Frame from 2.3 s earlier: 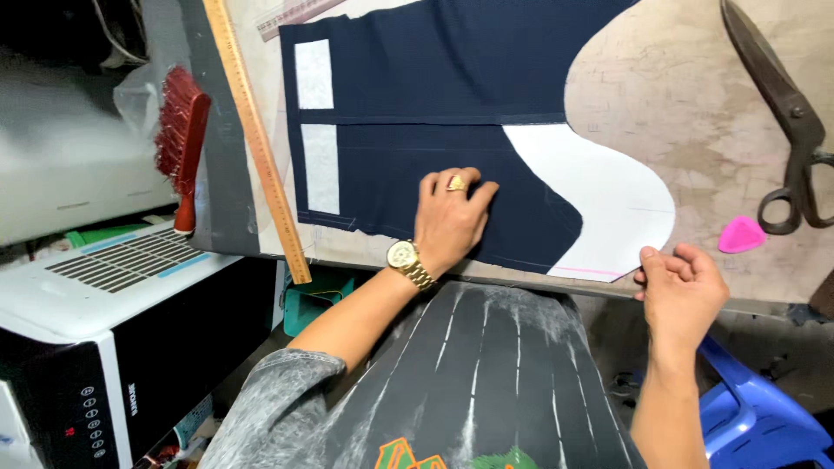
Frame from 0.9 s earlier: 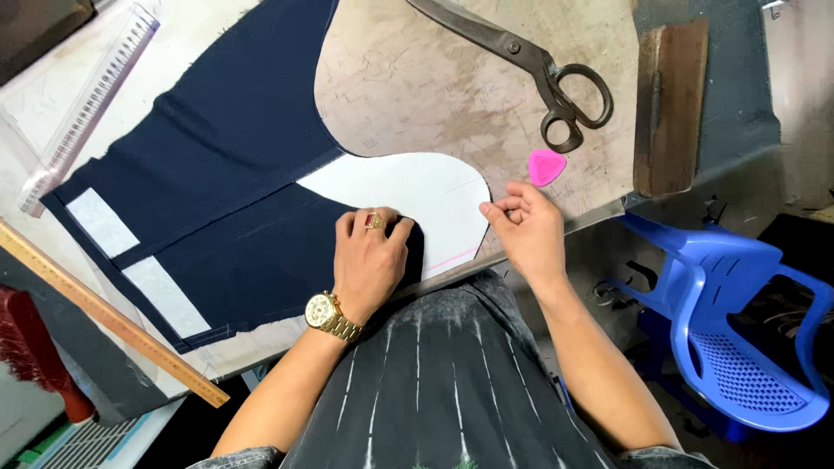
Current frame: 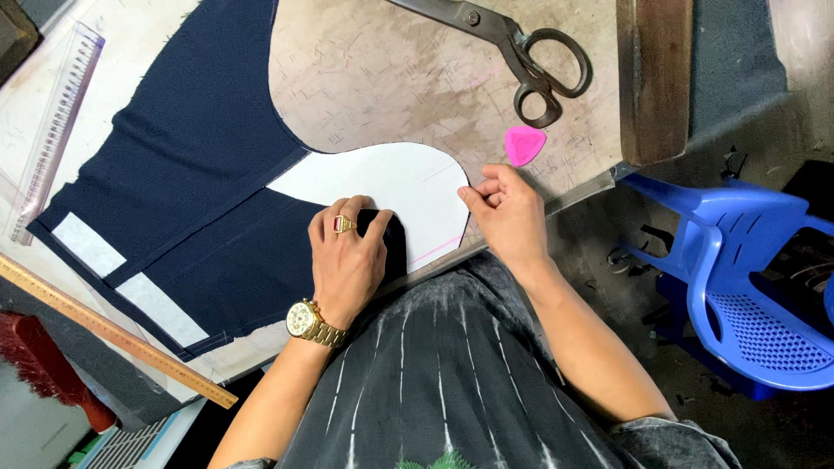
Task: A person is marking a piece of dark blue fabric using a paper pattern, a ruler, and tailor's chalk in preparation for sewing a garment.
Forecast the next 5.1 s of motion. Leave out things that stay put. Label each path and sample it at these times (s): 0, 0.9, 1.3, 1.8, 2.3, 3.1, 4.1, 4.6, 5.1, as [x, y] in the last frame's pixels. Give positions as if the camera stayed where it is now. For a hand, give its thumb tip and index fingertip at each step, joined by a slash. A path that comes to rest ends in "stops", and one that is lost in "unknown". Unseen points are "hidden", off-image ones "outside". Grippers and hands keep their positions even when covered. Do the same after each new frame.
pink tailor's chalk: [524, 146] [524, 146] [524, 146] [524, 146] [524, 146] [524, 146] [524, 146] [524, 144] [542, 163]
left hand: [371, 238]/[387, 215] [379, 236]/[387, 216] [381, 235]/[389, 214] [367, 231]/[373, 211] [361, 229]/[366, 210] [216, 87]/[218, 67] [233, 132]/[238, 109] [316, 201]/[324, 172] [217, 117]/[227, 91]
right hand: [464, 194]/[482, 177] [466, 191]/[481, 176] [466, 191]/[482, 177] [478, 187]/[486, 179] [379, 195]/[382, 190] [361, 197]/[357, 197] [351, 193]/[349, 188] [480, 160]/[485, 143] [515, 162]/[530, 155]

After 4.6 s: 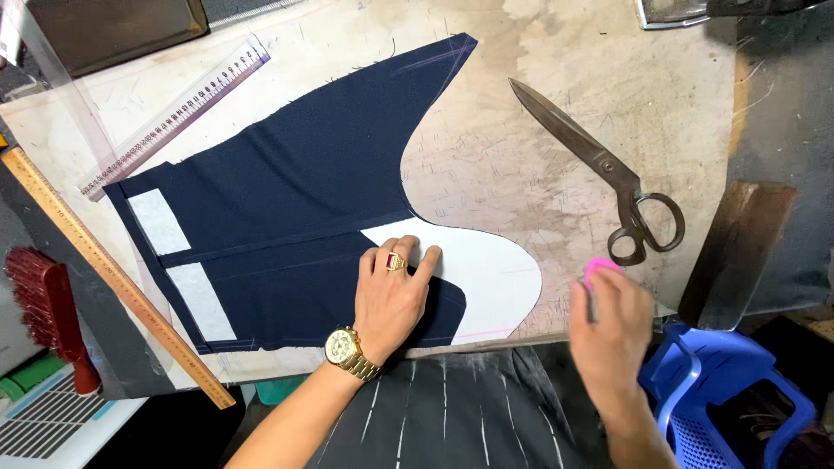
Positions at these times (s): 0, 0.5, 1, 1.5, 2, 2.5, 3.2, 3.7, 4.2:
pink tailor's chalk: [601, 271] [602, 286] [468, 281] [457, 265] [455, 264] [455, 265] [458, 264] stops
left hand: [414, 271]/[433, 249] [361, 174]/[382, 157] [354, 133]/[371, 110] [376, 104]/[388, 83] [389, 87]/[409, 50] [396, 100]/[419, 79] [362, 166]/[374, 143] [354, 142]/[373, 114] [364, 159]/[370, 133]
right hand: [573, 286]/[584, 276] [595, 291]/[608, 288] [456, 277]/[455, 265] [449, 261]/[444, 252] [451, 257]/[446, 248] stops

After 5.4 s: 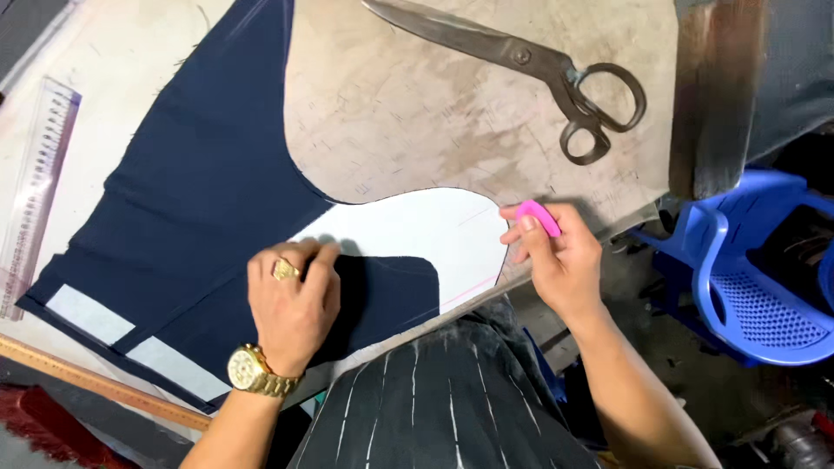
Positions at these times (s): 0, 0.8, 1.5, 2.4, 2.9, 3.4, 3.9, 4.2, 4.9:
pink tailor's chalk: [538, 219] [516, 226] [511, 223] [515, 220] [518, 215] [467, 210] [284, 145] [290, 143] [295, 156]
left hand: [321, 260]/[335, 248] [277, 296]/[280, 271] [216, 206]/[222, 179] [156, 185]/[147, 154] [199, 166]/[188, 123] [234, 173]/[249, 149] [228, 164]/[246, 146] [223, 164]/[243, 144] [218, 177]/[242, 154]
right hand: [522, 217]/[517, 221] [506, 222]/[505, 229] [502, 218]/[507, 221] [502, 215]/[503, 225] [506, 213]/[506, 219] [451, 209]/[443, 210] [281, 148]/[288, 147] [288, 146]/[300, 151] [293, 159]/[300, 158]

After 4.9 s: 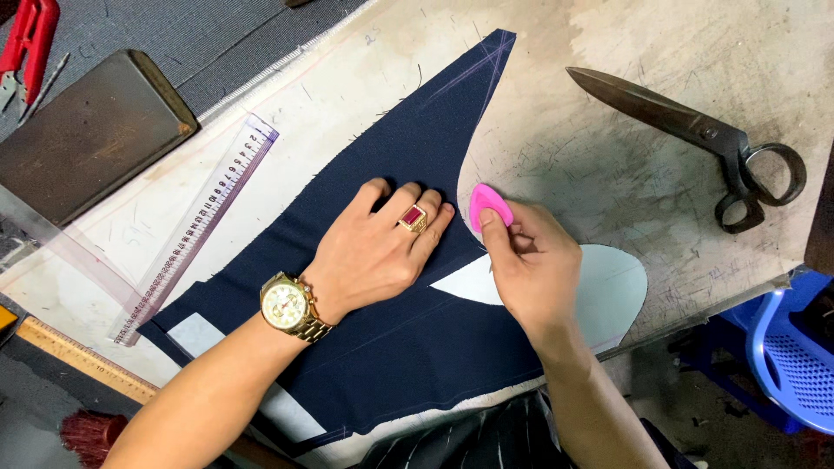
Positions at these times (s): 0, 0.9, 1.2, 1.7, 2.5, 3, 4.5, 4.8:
navy fabric piece with white panels: [391, 300] [391, 300] [391, 300] [391, 300] [391, 300] [391, 300] [379, 315] [387, 343]
pink tailor's chalk: [489, 207] [485, 218] [473, 216] [488, 223] [486, 233] [496, 237] [597, 165] [597, 165]
left hand: [436, 227]/[451, 204] [438, 246]/[451, 221] [441, 251]/[455, 225] [447, 270]/[457, 240] [463, 279]/[472, 253] [472, 291]/[478, 264] [271, 456]/[253, 465] outside
right hand: [489, 211]/[490, 209] [484, 222]/[488, 215] [473, 222]/[479, 214] [488, 229]/[492, 224] [486, 241]/[485, 239] [499, 247]/[492, 243] [638, 318]/[648, 294] [612, 433]/[619, 408]

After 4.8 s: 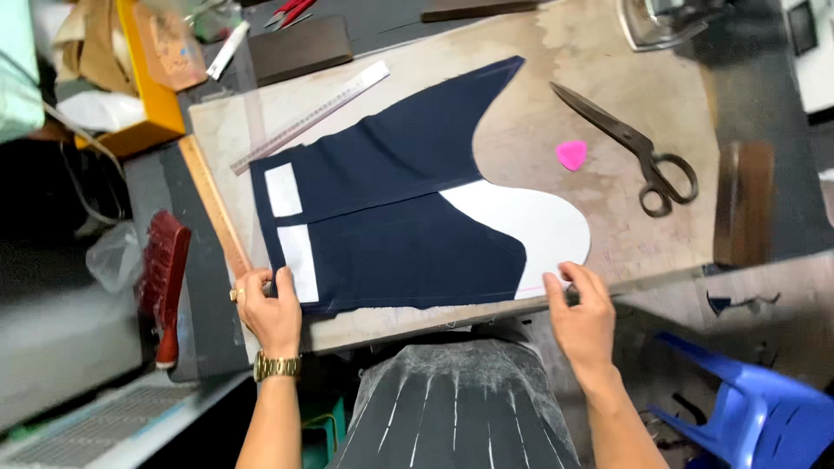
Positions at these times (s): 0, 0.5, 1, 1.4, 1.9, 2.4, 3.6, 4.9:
navy fabric piece with white panels: [410, 208] [550, 277] outside outside outside outside outside hidden
right hand: [549, 281]/[558, 269] [608, 373]/[606, 360] outside outside outside outside outside outside/[669, 467]

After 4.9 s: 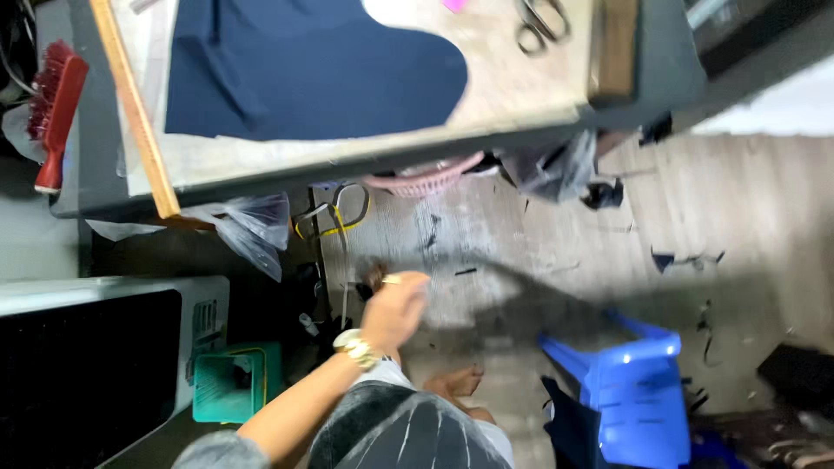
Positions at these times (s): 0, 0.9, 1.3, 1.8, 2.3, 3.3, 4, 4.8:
pink tailor's chalk: [455, 4] [455, 4] [366, 28] [380, 49] [390, 58] [386, 63] [323, 18] [304, 10]
clear plastic straight ruler: hidden [155, 16] [155, 16] [192, 21] [189, 22] [226, 13] [292, 23] [293, 16]
left hand: [415, 300]/[429, 283] [232, 122]/[232, 113] [104, 136]/[105, 129] [173, 46]/[165, 39] [173, 43]/[174, 38] [230, 45]/[231, 44] [291, 42]/[294, 31] [288, 35]/[293, 25]
right hand: [556, 427]/[560, 388] [385, 72]/[386, 68] [381, 52]/[385, 38] [387, 58]/[389, 66] [399, 71]/[401, 80] [394, 71]/[396, 81] [338, 46]/[346, 42] [321, 36]/[329, 34]

